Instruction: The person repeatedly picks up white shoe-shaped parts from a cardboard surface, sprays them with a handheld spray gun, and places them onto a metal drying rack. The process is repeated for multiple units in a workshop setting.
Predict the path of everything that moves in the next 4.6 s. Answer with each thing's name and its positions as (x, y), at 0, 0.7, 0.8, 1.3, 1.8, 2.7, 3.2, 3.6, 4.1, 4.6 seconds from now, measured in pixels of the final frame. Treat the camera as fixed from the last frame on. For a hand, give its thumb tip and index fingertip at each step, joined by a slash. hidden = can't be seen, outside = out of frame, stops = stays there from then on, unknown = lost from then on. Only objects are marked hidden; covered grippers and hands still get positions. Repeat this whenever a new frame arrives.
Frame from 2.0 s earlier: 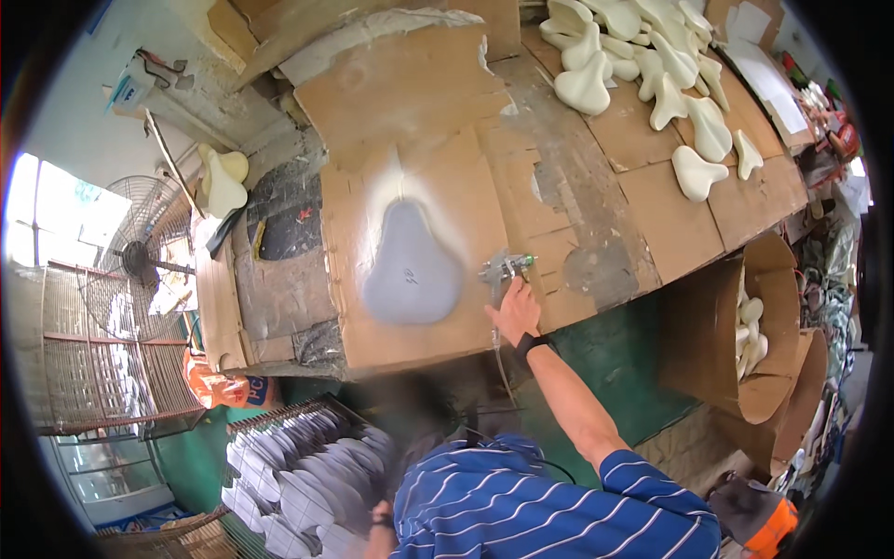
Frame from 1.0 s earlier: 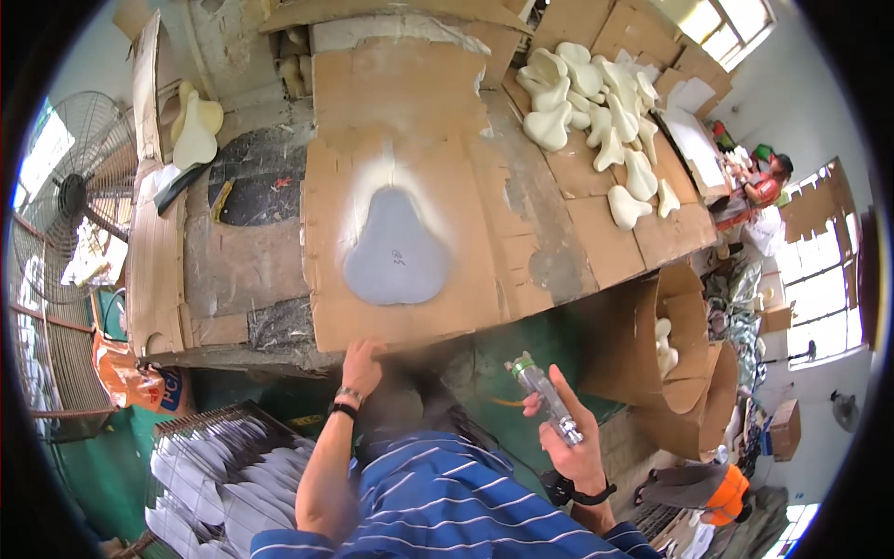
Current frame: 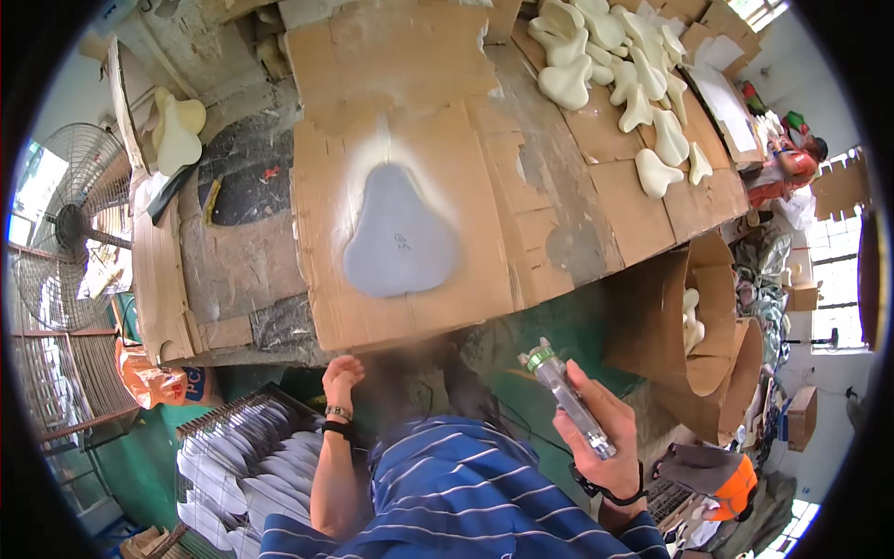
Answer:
metal spray gun: (567, 398) (524, 447) (527, 442) (541, 436) (513, 453) (541, 421) (553, 417) (559, 434) (590, 433) (589, 437)
left hand: (350, 374)/(350, 358) (337, 323)/(342, 318) (335, 323)/(340, 318) (333, 323)/(340, 319) (331, 321)/(340, 321) (331, 322)/(338, 321) (329, 321)/(339, 321) (328, 321)/(339, 320) (330, 321)/(339, 320) (351, 317)/(349, 312)
right hand: (559, 425)/(565, 370) (534, 453)/(534, 402) (534, 449)/(538, 397) (543, 445)/(550, 393) (542, 467)/(521, 409) (539, 427)/(546, 376) (552, 436)/(555, 381) (558, 443)/(564, 392) (584, 453)/(587, 405) (576, 450)/(587, 407)

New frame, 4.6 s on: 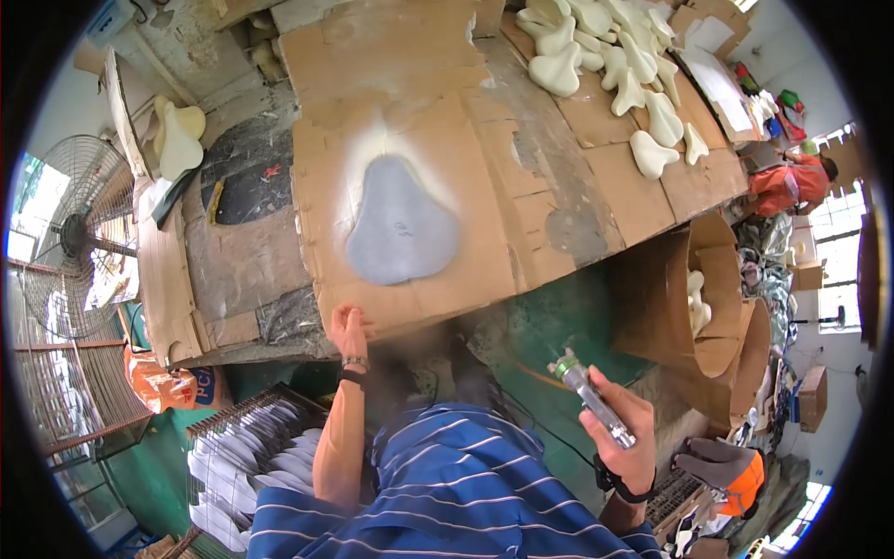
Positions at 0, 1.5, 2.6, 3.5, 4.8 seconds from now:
metal spray gun: (592, 400) (531, 386) (369, 463) (367, 470) (546, 388)
grey saddle-shaped cover: (400, 226) (276, 140) (184, 518) (206, 491) hidden
left hand: (353, 309)/(351, 304) (239, 186)/(235, 157) (194, 542)/(179, 531) (216, 513)/(215, 507) (357, 408)/(357, 405)
right hand: (583, 420)/(590, 373) (531, 401)/(529, 359) (381, 474)/(355, 453) (377, 481)/(351, 456) (541, 407)/(543, 354)

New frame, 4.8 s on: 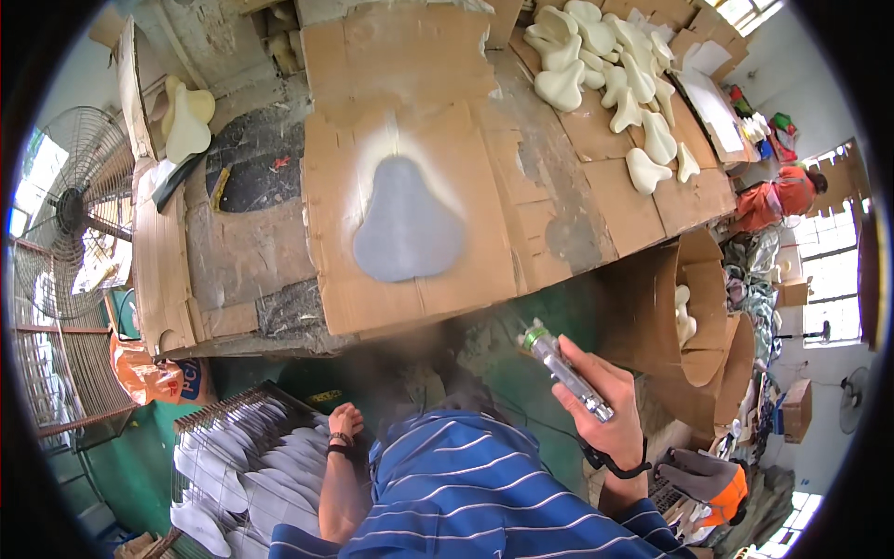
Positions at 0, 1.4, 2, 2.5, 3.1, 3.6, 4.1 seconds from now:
metal spray gun: (566, 372) (576, 362) (580, 360) (581, 376) (577, 421) (605, 400) (583, 360)
left hand: (352, 406)/(351, 403) (356, 400)/(356, 397) (358, 407)/(360, 405) (358, 398)/(360, 396) (355, 387)/(355, 382) (367, 273)/(358, 269) (370, 244)/(362, 237)
right hand: (559, 391)/(565, 338) (571, 379)/(575, 330) (571, 381)/(579, 327) (575, 399)/(580, 345) (578, 432)/(582, 387) (593, 418)/(605, 374) (579, 378)/(586, 333)

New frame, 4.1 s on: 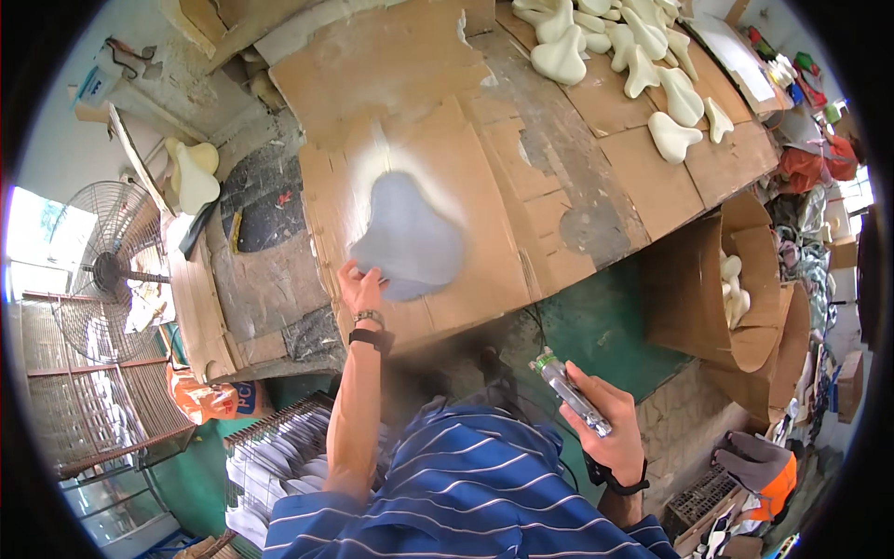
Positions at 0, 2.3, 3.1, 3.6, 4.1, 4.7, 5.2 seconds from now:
metal spray gun: (570, 393) hidden (476, 430) (521, 427) (545, 427) (507, 403) (536, 403)
grey saddle-shaped cover: (405, 238) outside hidden hidden hidden hidden hidden
left hand: (374, 267)/(366, 261) outside (335, 405)/(330, 395) (377, 426)/(377, 423) (382, 419)/(381, 415) stops

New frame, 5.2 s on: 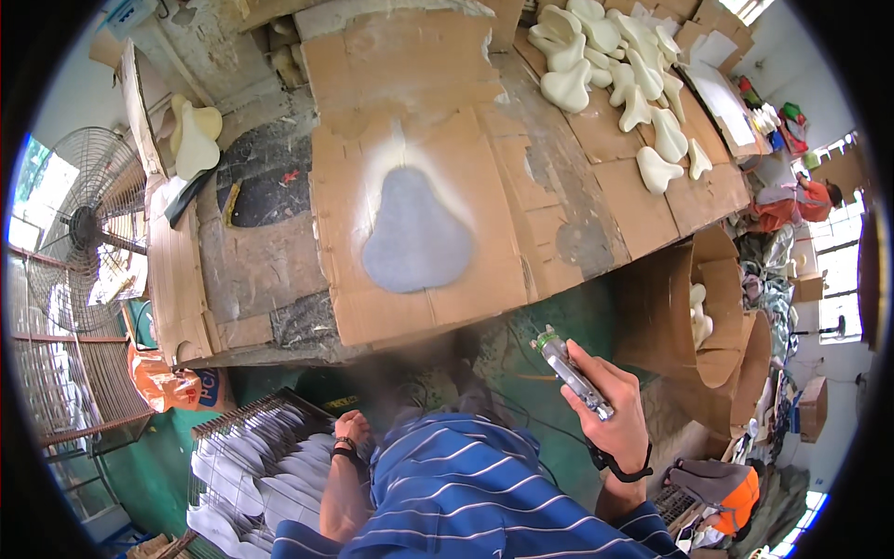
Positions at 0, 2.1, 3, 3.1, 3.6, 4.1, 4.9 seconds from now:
metal spray gun: (571, 373) (600, 389) (626, 342) (630, 337) (611, 322) (537, 358) (386, 452)
grey saddle-shaped cover: (415, 236) (415, 236) (421, 231) (420, 231) (418, 134) (225, 388) outside
left hand: (361, 414)/(358, 409) (363, 337)/(361, 331) (370, 278)/(356, 274) (370, 276)/(362, 274) (340, 157)/(338, 133) (248, 423)/(239, 399) outside
right hand: (570, 389)/(573, 344) (588, 416)/(596, 367) (630, 369)/(622, 312) (636, 365)/(626, 308) (618, 343)/(611, 293) (542, 370)/(526, 338) (401, 456)/(369, 446)

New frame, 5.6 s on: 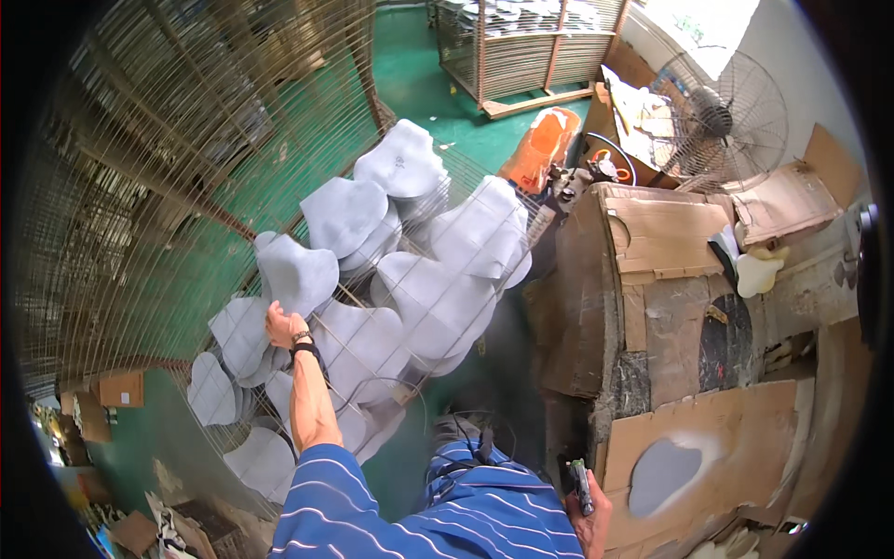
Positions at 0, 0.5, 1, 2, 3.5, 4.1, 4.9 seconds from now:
metal spray gun: (581, 486) (586, 523) outside outside outside outside outside
left hand: (285, 320)/(270, 307) (441, 313)/(438, 291) (507, 404)/(514, 396) (499, 403)/(500, 396) (495, 400)/(497, 394) (501, 400)/(502, 396) (596, 424)/(599, 422)
right hand: (570, 499)/(585, 471) (572, 532)/(594, 512) outside outside outside outside outside

